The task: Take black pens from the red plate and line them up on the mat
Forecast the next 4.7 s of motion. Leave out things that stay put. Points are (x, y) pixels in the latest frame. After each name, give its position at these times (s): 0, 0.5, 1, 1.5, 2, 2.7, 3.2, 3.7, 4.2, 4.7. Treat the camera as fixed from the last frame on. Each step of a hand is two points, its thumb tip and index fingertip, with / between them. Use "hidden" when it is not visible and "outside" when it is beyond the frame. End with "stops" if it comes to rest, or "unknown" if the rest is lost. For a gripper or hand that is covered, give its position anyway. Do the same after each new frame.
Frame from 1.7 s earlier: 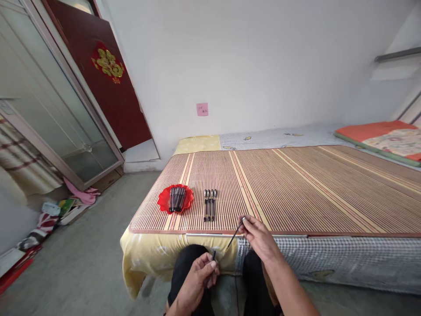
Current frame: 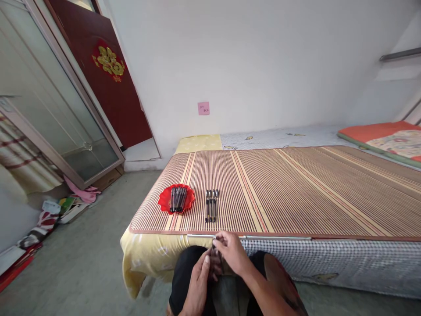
black pen with clear barrel: (212, 254) (219, 213) (219, 212) (218, 207) (218, 207) (218, 210) stops
thin black pen refill: (217, 250) (224, 213) (222, 213) stops
left hand: (210, 255)/(219, 256) (211, 255)/(219, 252) (216, 260)/(222, 254) (219, 231)/(223, 217) (221, 231)/(222, 216) (217, 243)/(222, 227) (220, 242)/(223, 224) (219, 243)/(224, 226) stops
right hand: (213, 238)/(214, 242) (219, 198)/(221, 200) (224, 204)/(220, 204) (226, 211)/(220, 206) stops

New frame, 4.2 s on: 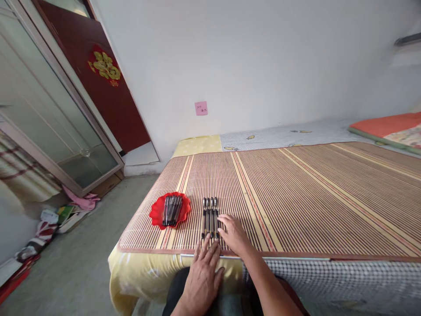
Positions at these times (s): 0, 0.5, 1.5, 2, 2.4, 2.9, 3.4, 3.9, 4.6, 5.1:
black pen with clear barrel: hidden hidden hidden (166, 210) (167, 211) (181, 252) (213, 292) (213, 292) (207, 278) (207, 278)
clear and black pen cap: hidden hidden hidden hidden hidden (183, 235) (218, 269) (260, 228) (223, 200) (223, 202)
left hand: (219, 266)/(224, 245) (218, 266)/(223, 246) (168, 244)/(168, 249) (171, 207)/(166, 204) (170, 202)/(166, 201) (181, 250)/(180, 253) (215, 286)/(215, 297) (214, 291)/(214, 299) (204, 277)/(208, 279) (205, 277)/(208, 278)
right hand: (220, 228)/(215, 218) (222, 226)/(216, 217) (224, 314)/outside unknown

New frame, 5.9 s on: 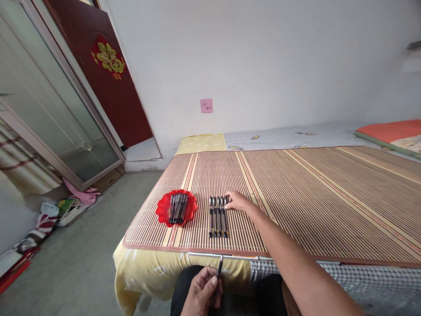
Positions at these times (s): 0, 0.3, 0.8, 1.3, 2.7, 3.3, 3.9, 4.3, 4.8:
black pen with clear barrel: (218, 276) (219, 277) (218, 277) (212, 272) (224, 289) (222, 294) (226, 305) (219, 291) (217, 288)
thin black pen refill: hidden hidden hidden hidden hidden (228, 274) (248, 260) (239, 282) (236, 284)
left hand: (217, 277)/(218, 278) (217, 277)/(218, 278) (218, 277)/(218, 278) (213, 271)/(212, 270) (229, 291)/(225, 290) (224, 284)/(229, 297) (228, 289)/(231, 305) (235, 302)/(230, 302) (227, 293)/(227, 302)
right hand: (226, 209)/(224, 197) (228, 208)/(224, 199) (228, 206)/(224, 197) (224, 213)/(221, 211) (226, 269)/(224, 272) (229, 270)/(223, 270) (259, 244)/(253, 238) (245, 264)/(240, 258) (242, 272)/(234, 268)

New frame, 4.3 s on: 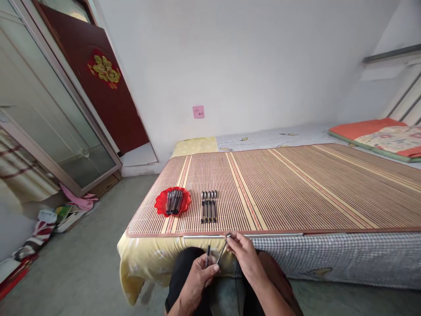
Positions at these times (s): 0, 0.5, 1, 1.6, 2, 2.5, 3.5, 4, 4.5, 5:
black pen with clear barrel: (207, 260) (206, 258) (209, 258) (218, 244) (221, 214) (218, 213) stops
thin black pen refill: (222, 251) (220, 251) (219, 252) (224, 239) (225, 213) (223, 214) stops
left hand: (219, 264)/(217, 268) (213, 259)/(215, 268) (210, 252)/(216, 269) (204, 250)/(220, 260) (204, 249)/(220, 258) (203, 247)/(220, 257) (206, 247)/(221, 259) (206, 248)/(221, 259) (207, 248)/(221, 259) (209, 250)/(221, 260)
right hand: (227, 236)/(224, 235) (224, 241)/(219, 241) (216, 240)/(217, 245) (217, 222)/(221, 226) (220, 200)/(222, 201) (220, 203)/(219, 203) (219, 209)/(218, 205) (220, 211)/(218, 207) (219, 212)/(217, 207) (224, 213)/(217, 208)

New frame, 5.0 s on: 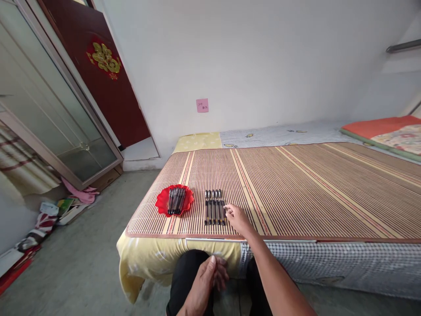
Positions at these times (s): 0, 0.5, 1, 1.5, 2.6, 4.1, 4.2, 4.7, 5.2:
right hand: (228, 214)/(221, 208) (228, 218)/(222, 213) (228, 218)/(223, 215) (227, 219)/(223, 215) (228, 217)/(223, 211) (228, 225)/(223, 214) stops

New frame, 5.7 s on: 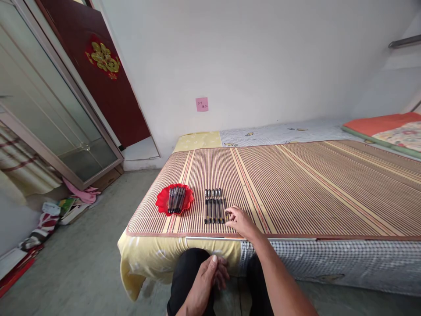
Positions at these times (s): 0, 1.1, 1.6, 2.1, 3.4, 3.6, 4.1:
black pen with clear barrel: hidden (171, 200) (171, 199) (188, 206) (202, 252) (203, 253) (203, 246)
clear and black pen cap: hidden hidden hidden (191, 191) (260, 214) (243, 204) (227, 189)
left hand: (215, 254)/(226, 265) (188, 234)/(190, 237) (178, 200)/(174, 198) (191, 207)/(186, 213) (208, 259)/(207, 263) (206, 257)/(205, 260) (205, 256)/(205, 259)
right hand: (228, 223)/(224, 213) (231, 305)/(230, 303) (228, 292)/(228, 287) (228, 290)/(226, 284) (260, 212)/(259, 214) (239, 207)/(241, 208) (225, 190)/(227, 192)

